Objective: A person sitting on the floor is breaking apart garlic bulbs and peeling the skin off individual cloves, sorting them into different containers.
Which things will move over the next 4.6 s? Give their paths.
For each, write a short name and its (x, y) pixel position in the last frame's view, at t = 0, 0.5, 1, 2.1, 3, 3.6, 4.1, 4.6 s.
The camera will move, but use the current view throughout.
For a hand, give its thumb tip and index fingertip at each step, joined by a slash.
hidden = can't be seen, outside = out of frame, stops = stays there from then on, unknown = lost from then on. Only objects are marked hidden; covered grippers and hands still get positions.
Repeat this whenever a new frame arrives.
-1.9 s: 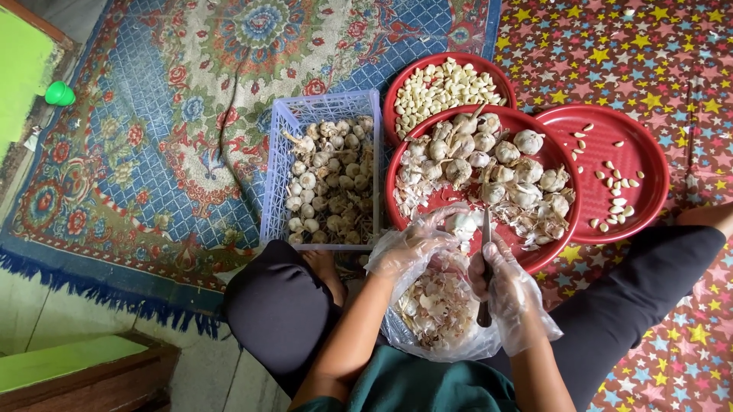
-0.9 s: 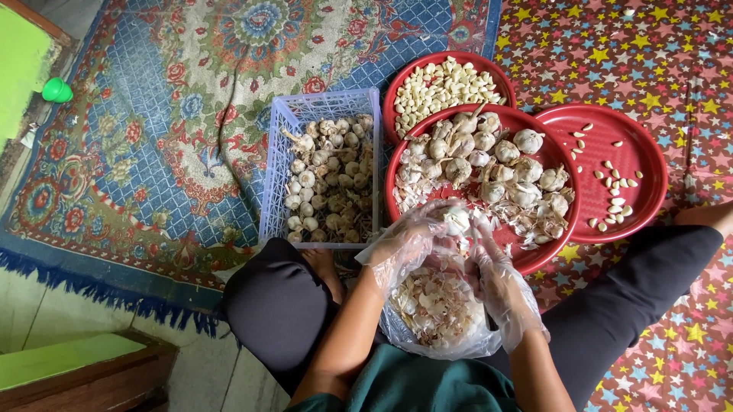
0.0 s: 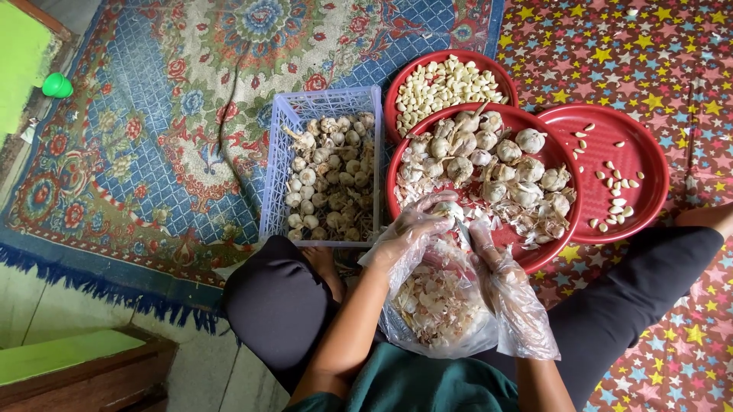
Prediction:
black-handled knife: (470, 246) (470, 249) (468, 249) (476, 261) (481, 275) (474, 271) (471, 259) (468, 274)
left hand: (434, 197)/(459, 200) (413, 219)/(451, 193) (424, 209)/(463, 199) (447, 225)/(464, 213) (431, 209)/(440, 196) (425, 218)/(440, 208) (426, 213)/(456, 213) (441, 228)/(456, 205)
right hand: (472, 248)/(469, 224) (475, 261)/(472, 230) (469, 255)/(467, 239) (478, 242)/(470, 242) (482, 246)/(477, 234) (466, 254)/(467, 224) (480, 253)/(480, 233) (472, 243)/(466, 259)

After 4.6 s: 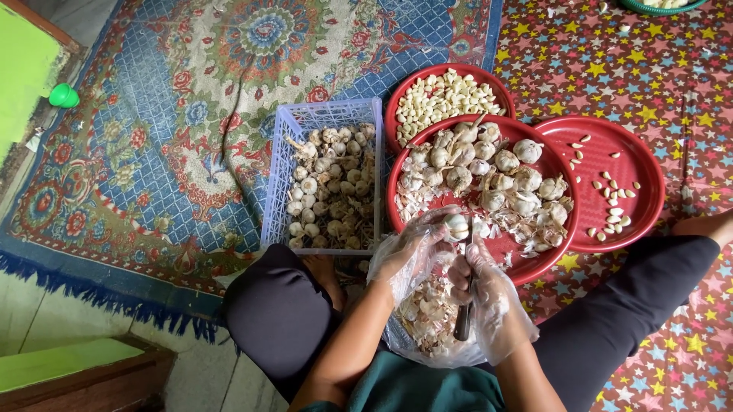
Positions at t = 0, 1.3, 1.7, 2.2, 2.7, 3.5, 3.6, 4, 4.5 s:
garlic bulb: (456, 227) (437, 226) (435, 217) (447, 222) (452, 222) (448, 213) (447, 216) stops
black-handled knife: (467, 278) (474, 283) (482, 283) (472, 283) (478, 263) (466, 248) (466, 248) (466, 247) (473, 254)
left hand: (441, 232)/(456, 211) (431, 211)/(458, 216) (427, 211)/(437, 201) (437, 213)/(451, 200) (440, 216)/(452, 200) (439, 222)/(447, 197) (438, 219)/(448, 195) (418, 208)/(444, 205) (419, 215)/(449, 210)
right hand: (471, 248)/(466, 264) (481, 257)/(483, 281) (490, 254)/(483, 277) (477, 251)/(463, 264) (456, 265)/(470, 239) (470, 259)/(467, 227) (467, 266)/(464, 230) (475, 260)/(467, 231) (469, 264)/(457, 230)

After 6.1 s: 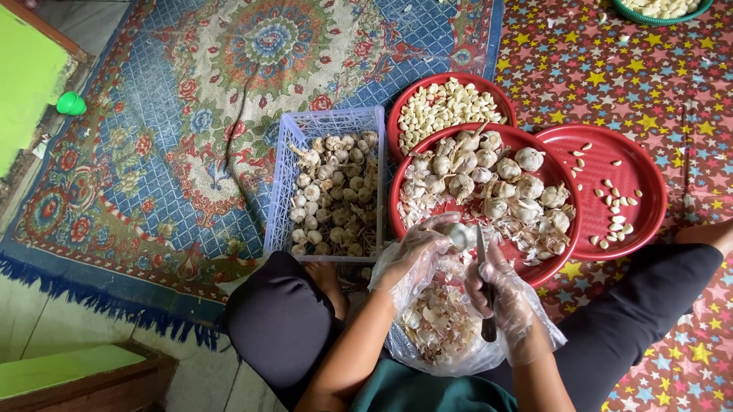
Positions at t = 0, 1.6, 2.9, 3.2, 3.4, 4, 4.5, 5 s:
garlic bulb: (459, 237) (454, 237) (447, 227) (446, 224) (446, 225) (449, 235) stops
black-handled knife: (484, 282) (481, 287) (479, 268) (468, 258) (467, 258) (473, 259) (479, 262) (475, 271)
left hand: (434, 231)/(443, 209) (424, 226)/(453, 232) (426, 233)/(446, 239) (413, 221)/(445, 226) (414, 217)/(428, 228) (436, 218)/(453, 226) (429, 222)/(437, 232) (436, 226)/(413, 241)
right hand: (483, 269)/(484, 235) (476, 268)/(485, 231) (479, 264)/(473, 238) (472, 272)/(469, 242) (473, 272)/(469, 243) (468, 267)/(470, 230) (476, 252)/(470, 244) (469, 263)/(468, 237)

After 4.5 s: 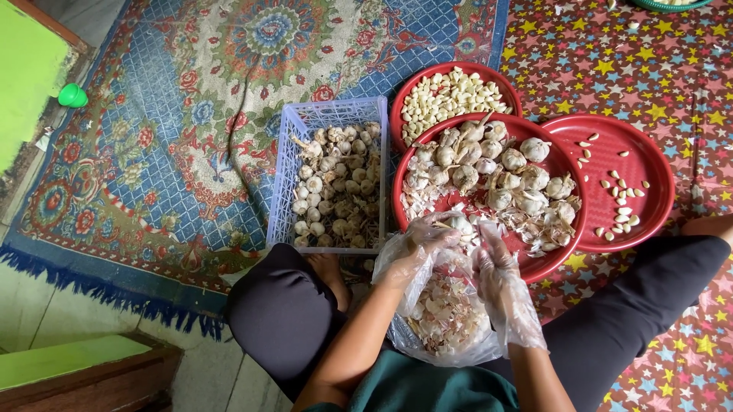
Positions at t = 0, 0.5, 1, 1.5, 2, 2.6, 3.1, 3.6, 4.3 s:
black-handled knife: (483, 256) (479, 265) (489, 280) (474, 255) (490, 269) (484, 273) (495, 289) (495, 282) (476, 257)
left hand: (433, 216)/(440, 226) (439, 220)/(416, 235) (431, 239)/(422, 246) (440, 228)/(446, 228) (437, 227)/(457, 224) (423, 221)/(463, 226) (437, 220)/(454, 230) (439, 216)/(409, 227) (425, 225)/(441, 218)
right hand: (480, 246)/(474, 237) (473, 257)/(472, 230) (488, 250)/(487, 231) (470, 250)/(466, 229) (489, 250)/(490, 229) (478, 253)/(474, 267) (489, 254)/(483, 254) (490, 254)/(488, 228) (478, 266)/(471, 235)

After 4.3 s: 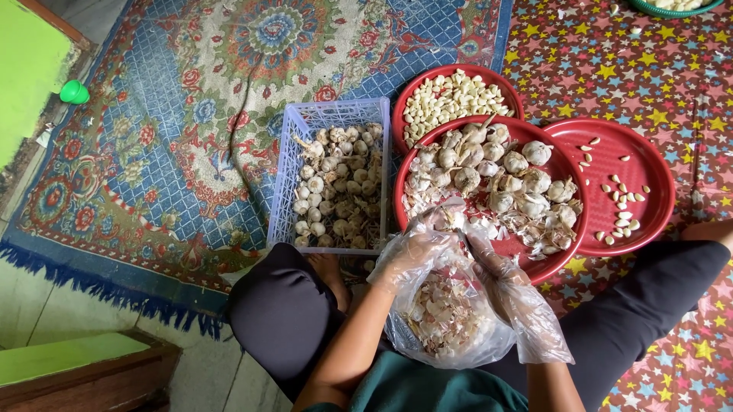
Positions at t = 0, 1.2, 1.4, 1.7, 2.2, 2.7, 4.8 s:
garlic bulb: (450, 220) (450, 222) (450, 225) (454, 230) (464, 230) (463, 231) (453, 220)
black-handled knife: (475, 259) (477, 268) (483, 289) (486, 293) (490, 285) (487, 287) (495, 289)
left hand: (425, 227)/(441, 220) (446, 224)/(460, 242) (429, 232)/(463, 251) (437, 233)/(463, 247) (430, 219)/(467, 229) (440, 226)/(460, 228) (429, 217)/(439, 224)
right hand: (478, 268)/(470, 237) (493, 262)/(488, 240) (469, 263)/(470, 232) (478, 252)/(477, 225) (488, 245)/(487, 267) (486, 259)/(479, 270) (495, 254)/(487, 236)

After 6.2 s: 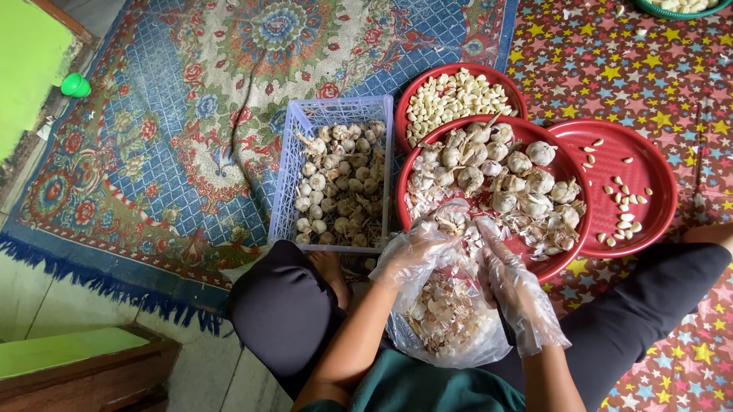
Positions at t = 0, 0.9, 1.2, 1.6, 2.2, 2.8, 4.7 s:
black-handled knife: (488, 272) (494, 293) (496, 293) (493, 292) (494, 290) (479, 255) (489, 290)
left hand: (426, 227)/(462, 240) (440, 229)/(444, 222) (434, 206)/(459, 201) (441, 213)/(461, 206) (420, 230)/(444, 205) (423, 218)/(457, 210) (457, 254)/(465, 219)
right hand: (489, 253)/(481, 224) (499, 256)/(486, 234) (495, 256)/(499, 223) (488, 257)/(484, 230) (486, 257)/(483, 228) (477, 259)/(473, 228) (487, 267)/(471, 231)

